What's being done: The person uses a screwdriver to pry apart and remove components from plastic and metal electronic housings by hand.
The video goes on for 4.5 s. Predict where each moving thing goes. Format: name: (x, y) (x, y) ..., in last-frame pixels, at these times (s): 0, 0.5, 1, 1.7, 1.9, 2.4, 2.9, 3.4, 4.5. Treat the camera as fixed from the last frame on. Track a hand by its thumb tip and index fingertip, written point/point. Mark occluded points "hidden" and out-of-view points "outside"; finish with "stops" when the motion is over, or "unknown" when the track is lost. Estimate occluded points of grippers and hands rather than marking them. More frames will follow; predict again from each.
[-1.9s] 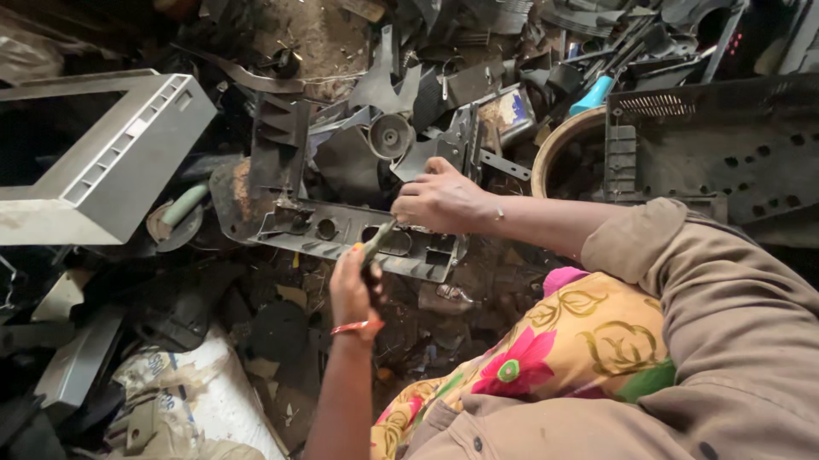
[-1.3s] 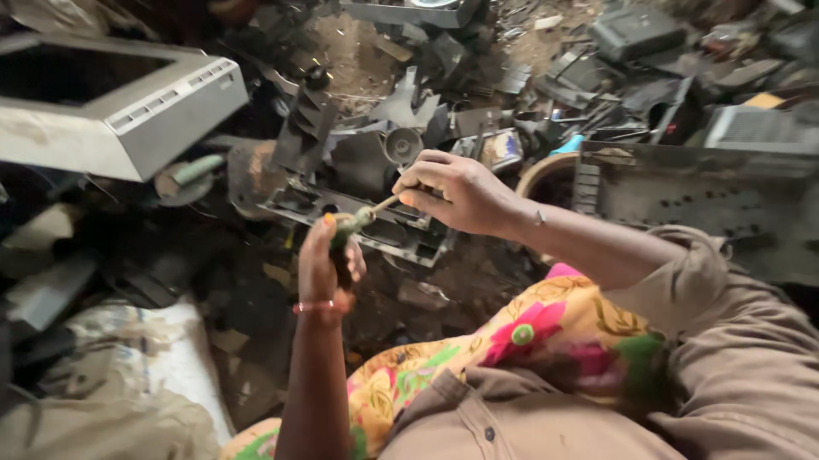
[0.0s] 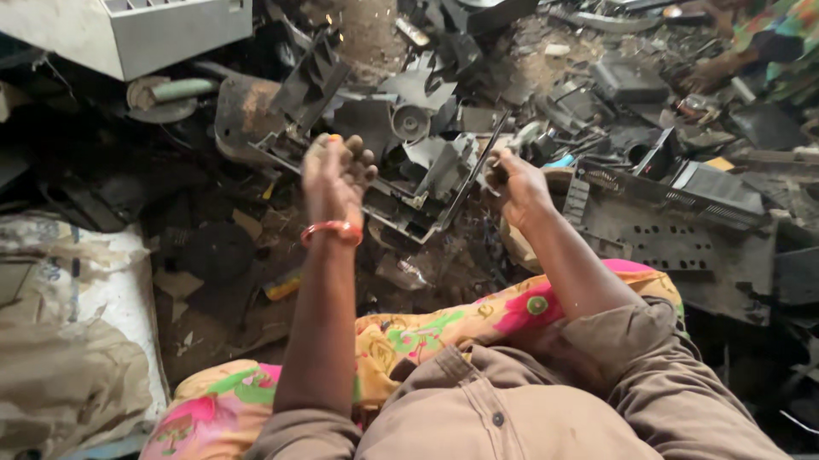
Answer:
dull dark green screwdriver: (493, 164) (473, 151) (407, 194) (401, 179) (406, 178) (411, 174) (405, 178) (406, 180) (429, 187)
left hand: (331, 141)/(334, 137) (369, 157)/(376, 151) (384, 166)/(386, 152) (364, 164)/(362, 159) (364, 164)/(364, 159) (365, 164)/(364, 157) (361, 165)/(360, 173) (360, 163)/(358, 184) (394, 166)/(389, 158)
right hand: (505, 149)/(494, 154) (460, 172)/(454, 180) (422, 219)/(426, 216) (449, 192)/(452, 192) (454, 186)/(458, 188) (463, 180)/(458, 181) (464, 180)/(457, 177) (463, 174)/(457, 174) (448, 202)/(447, 191)

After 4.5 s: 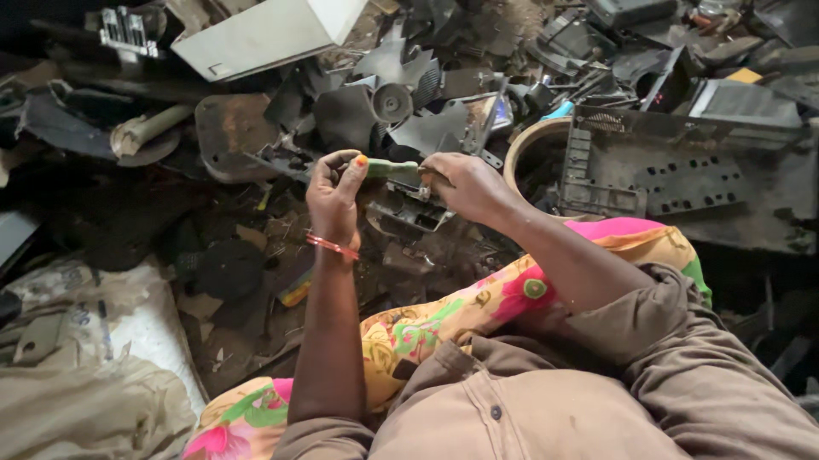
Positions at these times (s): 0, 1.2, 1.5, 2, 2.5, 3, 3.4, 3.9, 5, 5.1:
bright green screwdriver with yellow shaft: hidden hidden hidden hidden hidden hidden hidden (429, 191) (415, 139) (417, 133)
left hand: (359, 155)/(354, 147) (333, 175)/(339, 175) (335, 172)/(341, 171) (331, 163)/(336, 160) (308, 144)/(315, 138) (290, 162)/(298, 156) (298, 162)/(307, 156) (304, 167)/(311, 163) (375, 182)/(366, 168) (374, 181)/(366, 166)
right hand: (425, 181)/(422, 169) outside/(620, 28) (520, 22)/(520, 21) (480, 147)/(472, 122) (414, 71)/(402, 85) (510, 41)/(473, 62) (528, 45)/(483, 64) (434, 128)/(437, 122) (419, 149)/(412, 133) (421, 143)/(415, 128)

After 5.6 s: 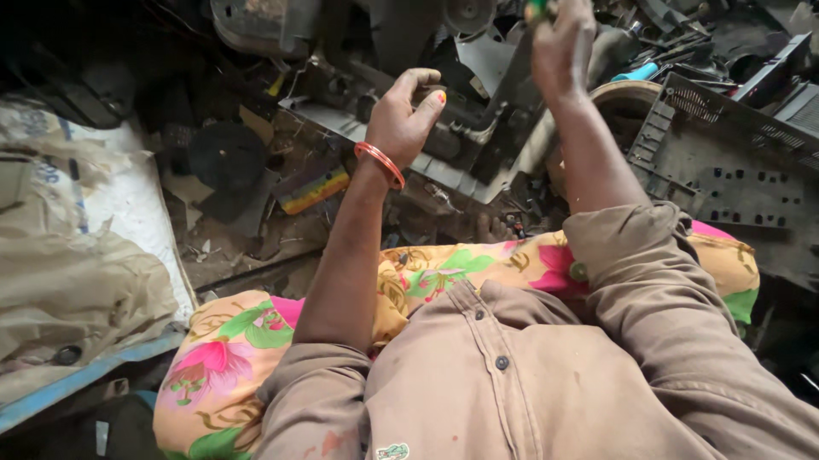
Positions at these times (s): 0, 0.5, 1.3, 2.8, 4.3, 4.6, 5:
bright green screwdriver with yellow shaft: (535, 10) (496, 16) (397, 30) (328, 40) outside outside outside
dark grey plastic housing frame: (435, 138) (348, 154) (426, 153) (387, 178) (408, 157) (413, 158) (428, 89)
left hand: (441, 94)/(437, 74) (448, 78)/(424, 26) (385, 53)/(371, 28) (310, 28)/(278, 17) (147, 5)/(122, 17) outside outside
right hand: (538, 16)/(548, 4) (486, 14)/outside (547, 21)/(571, 22) (471, 105)/(473, 102) (426, 82)/(447, 64) (448, 46)/(467, 36) (583, 15)/(601, 26)

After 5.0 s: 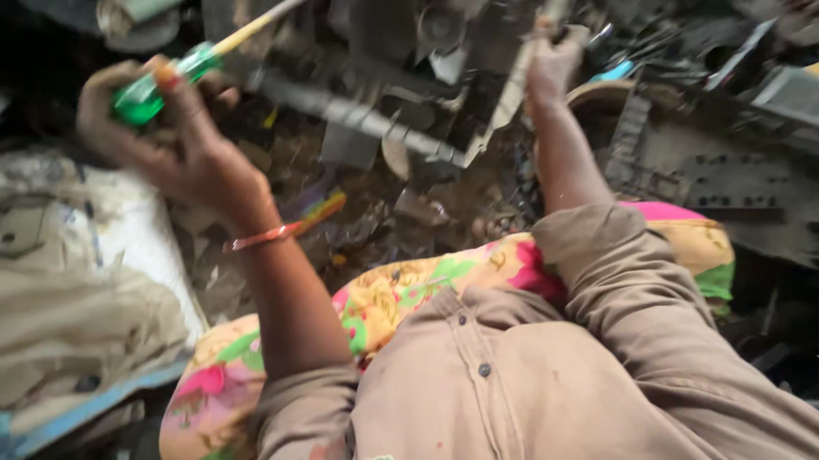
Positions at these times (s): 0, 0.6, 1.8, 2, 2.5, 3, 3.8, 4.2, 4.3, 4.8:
bright green screwdriver with yellow shaft: (218, 51) (361, 116) (403, 107) (404, 105) (403, 107) (401, 110) (403, 112) (404, 113) (403, 113) (407, 120)
dark grey plastic housing frame: (390, 112) (386, 133) (403, 135) (405, 135) (406, 137) (407, 139) (405, 143) (406, 144) (405, 144) (414, 147)
left hand: (163, 69)/(127, 70) (359, 97)/(342, 82) (400, 103)/(382, 61) (401, 104)/(384, 62) (402, 104)/(382, 63) (402, 106)/(382, 65) (402, 107)/(383, 66) (404, 108)/(386, 67) (404, 109)/(387, 69) (411, 120)/(398, 86)
right hand: (538, 19)/(559, 26) (522, 54)/(530, 65) (507, 67)/(510, 76) (507, 66)/(510, 75) (509, 65)/(512, 73) (509, 63)/(516, 70) (505, 66)/(505, 78) stops

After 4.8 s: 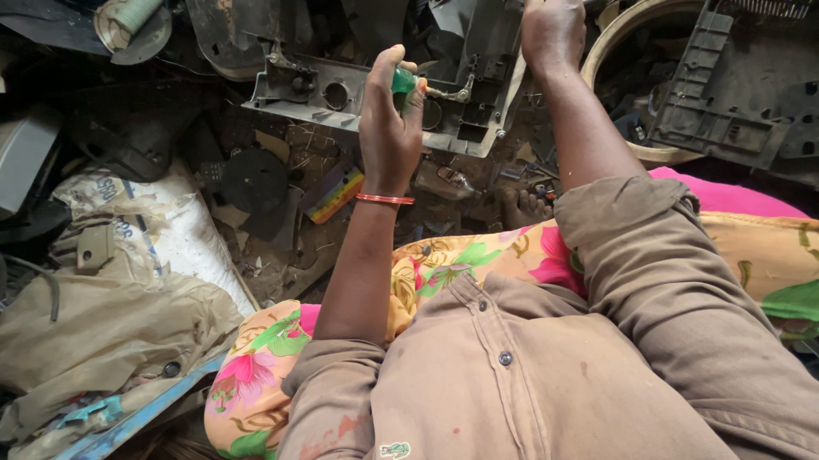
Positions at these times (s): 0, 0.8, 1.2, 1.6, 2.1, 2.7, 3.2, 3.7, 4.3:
bright green screwdriver with yellow shaft: (417, 86) (427, 77) (435, 84) hidden hidden (419, 76) (411, 59) (405, 54) (398, 48)
dark grey plastic housing frame: (429, 115) (432, 109) (439, 109) (443, 119) (452, 112) (458, 89) (468, 96) stops
black perforated plastic back panel: (758, 92) (758, 92) (758, 92) (758, 92) (758, 92) (758, 92) (758, 92) (758, 92) outside
left hand: (423, 84)/(400, 49) (428, 79)/(415, 49) (416, 84)/(419, 76) (418, 72)/(422, 67) (425, 80)/(433, 59) (408, 75)/(389, 60) (410, 52)/(376, 42) (402, 39)/(363, 22) (392, 36)/(348, 23)
right hand: outside/(545, 5) outside outside outside outside outside outside outside outside/(815, 81)

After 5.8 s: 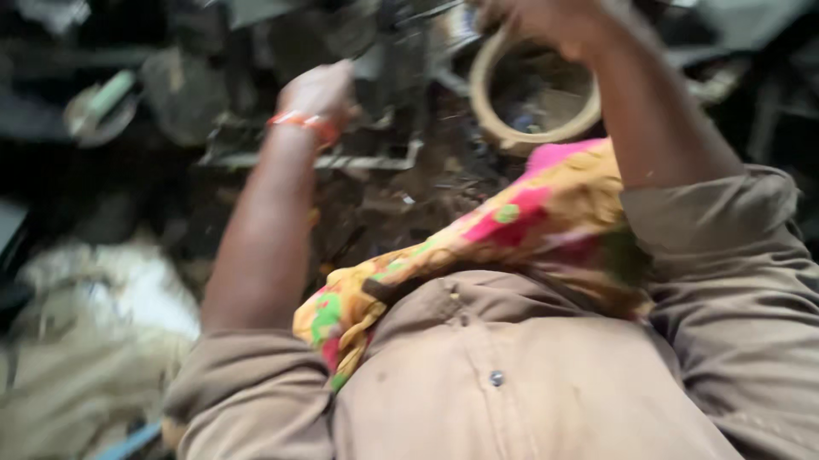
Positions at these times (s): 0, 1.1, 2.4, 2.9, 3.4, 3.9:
bright green screwdriver with yellow shaft: hidden (332, 123) (345, 128) (337, 139) (320, 153) (307, 158)
dark grey plastic housing frame: (352, 143) (352, 143) (357, 189) (348, 189) (335, 188) (263, 196)
left hand: (348, 106)/(339, 86) (339, 124)/(318, 113) (361, 117)/(333, 118) (345, 129)/(321, 129) (326, 158)/(306, 134) (316, 164)/(291, 137)

